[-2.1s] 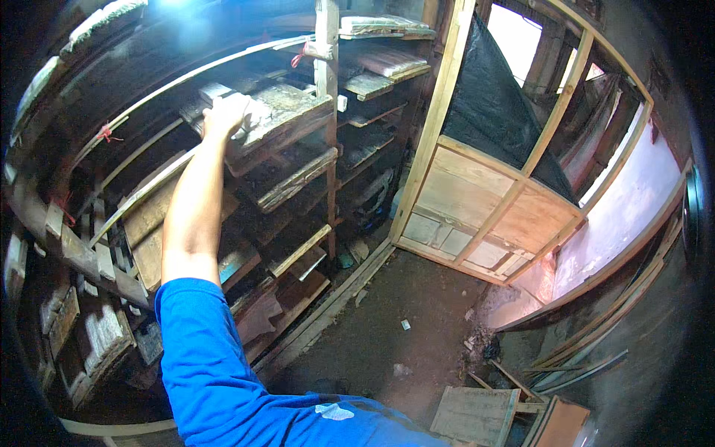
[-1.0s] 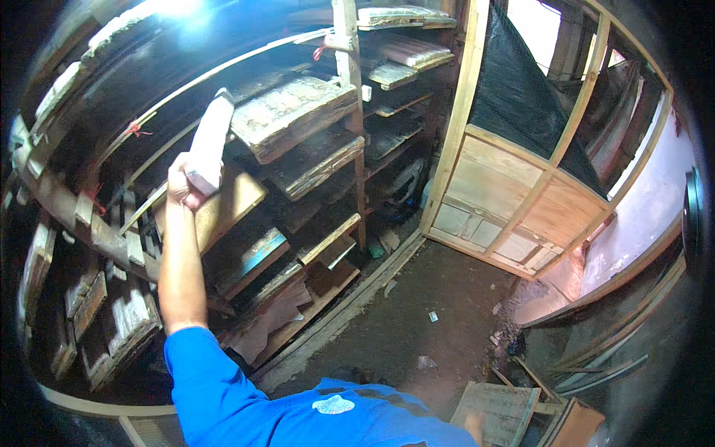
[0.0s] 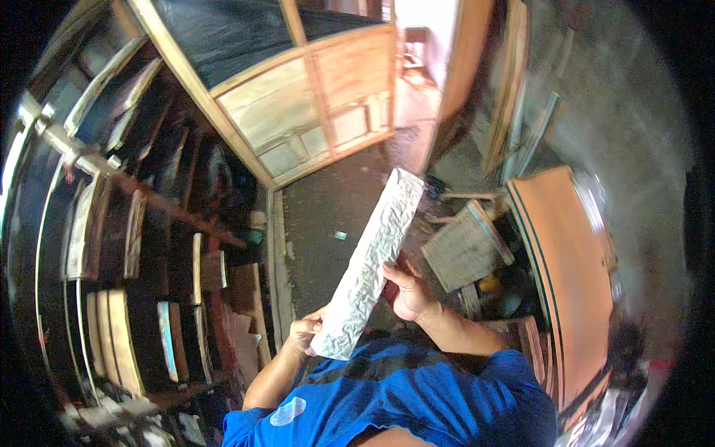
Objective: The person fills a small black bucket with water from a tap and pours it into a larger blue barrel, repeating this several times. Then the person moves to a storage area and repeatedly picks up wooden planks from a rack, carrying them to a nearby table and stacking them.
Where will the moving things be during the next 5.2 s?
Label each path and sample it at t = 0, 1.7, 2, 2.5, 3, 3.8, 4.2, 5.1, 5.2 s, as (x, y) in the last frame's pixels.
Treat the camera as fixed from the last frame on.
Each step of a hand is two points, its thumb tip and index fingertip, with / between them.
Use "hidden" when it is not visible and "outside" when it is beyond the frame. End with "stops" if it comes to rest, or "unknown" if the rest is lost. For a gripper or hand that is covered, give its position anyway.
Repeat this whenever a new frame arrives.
long white wrapped block: (369, 263) (578, 283) (578, 274) (583, 261) (582, 260) (583, 250) (585, 241) stops
left hand: (319, 329)/(356, 302) (300, 352)/(299, 341) (303, 347)/(297, 335) (305, 353)/(302, 345) (278, 360)/(275, 352) (296, 358)/(291, 350) (299, 366)/(298, 360) (320, 362)/(314, 352) (328, 362)/(322, 354)
right hand: (387, 267)/(380, 250) (575, 325)/(589, 318) (576, 314)/(589, 309) (570, 304)/(582, 298) (574, 298)/(583, 305) (564, 275)/(576, 274) (561, 265)/(572, 259) (505, 261)/(518, 246) (486, 253)/(495, 237)

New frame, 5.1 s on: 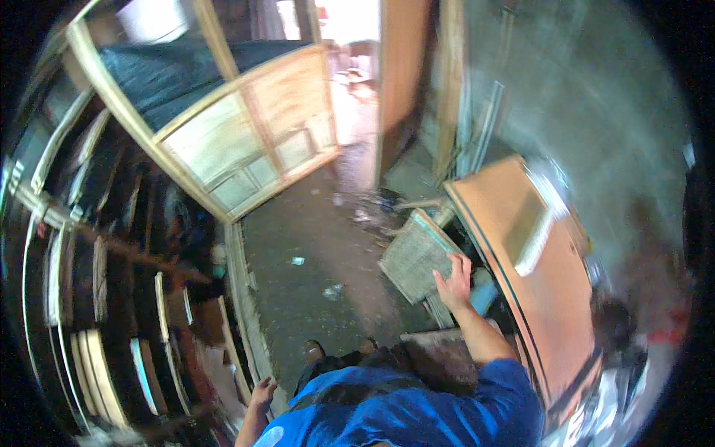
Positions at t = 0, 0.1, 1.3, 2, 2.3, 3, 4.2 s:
weathered white-speckled wooden board: (56, 279) (56, 279) (59, 278) (79, 307) (95, 308) (107, 308) (148, 342)
left hand: (276, 387)/(271, 377) (284, 386)/(279, 379) (66, 296)/(69, 291) (128, 335)/(116, 331) (160, 345)/(147, 338) (127, 347)/(114, 347) (155, 356)/(160, 352)
right hand: (439, 273)/(452, 256) (415, 268)/(422, 250) (251, 296)/(245, 284) (167, 298)/(173, 289) (157, 303)/(158, 300) (198, 309)/(197, 302) (183, 378)/(175, 345)

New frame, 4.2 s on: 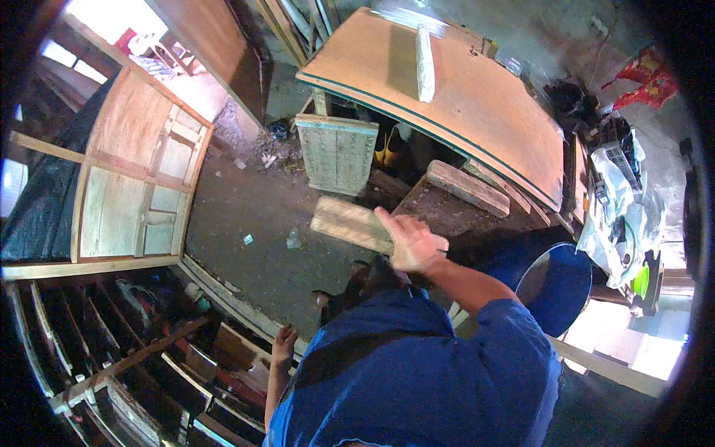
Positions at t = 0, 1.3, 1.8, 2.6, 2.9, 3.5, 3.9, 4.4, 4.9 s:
weathered white-speckled wooden board: (363, 229) (475, 234) (471, 247) stops
yellowish plywood board: (299, 402) (299, 402) (299, 402) (299, 402) outside outside outside (246, 420) (284, 318)
left hand: (294, 333)/(291, 327) (305, 339)/(300, 333) (308, 353)/(307, 351) outside outside outside outside outside (267, 335)/(263, 324)
right hand: (399, 250)/(384, 210) (495, 244)/(497, 215) (426, 226)/(419, 199) (329, 221)/(320, 204) (333, 217)/(327, 201) (348, 226)/(345, 215) (341, 225)/(339, 216) (334, 247)/(326, 235) (275, 325)/(244, 312)

